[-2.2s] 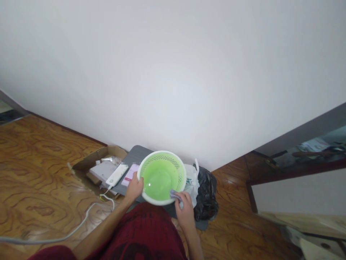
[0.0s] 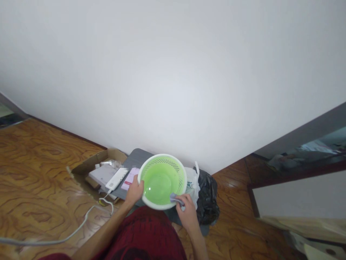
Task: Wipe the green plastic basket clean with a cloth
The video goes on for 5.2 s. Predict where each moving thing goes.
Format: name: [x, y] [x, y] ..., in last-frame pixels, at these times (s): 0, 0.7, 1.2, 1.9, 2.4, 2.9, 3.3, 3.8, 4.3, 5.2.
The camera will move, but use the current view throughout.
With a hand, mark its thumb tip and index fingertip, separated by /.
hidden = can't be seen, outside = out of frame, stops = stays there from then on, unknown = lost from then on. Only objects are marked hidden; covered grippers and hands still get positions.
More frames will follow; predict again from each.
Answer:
small gray-blue cloth: [176, 199] [174, 201] [184, 185] [182, 190] [177, 196] [168, 203] [181, 192] [178, 194] [175, 200] [169, 202]
right hand: [180, 202]/[175, 198] [177, 203]/[173, 198] [186, 189]/[183, 184] [184, 194]/[181, 189] [180, 199]/[175, 194] [171, 205]/[166, 200] [183, 195]/[179, 190] [180, 197]/[176, 193] [177, 202]/[173, 197] [172, 205]/[169, 199]

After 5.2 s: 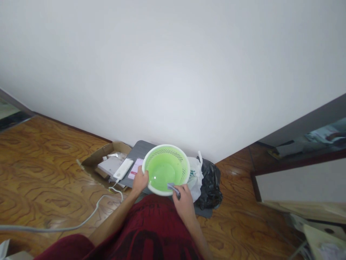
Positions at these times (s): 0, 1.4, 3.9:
small gray-blue cloth: [174, 189] [154, 175] [159, 161]
left hand: [145, 171]/[145, 167] [153, 172]/[152, 172] [156, 153]/[155, 149]
right hand: [176, 191]/[173, 187] [154, 180]/[153, 179] [158, 160]/[160, 159]

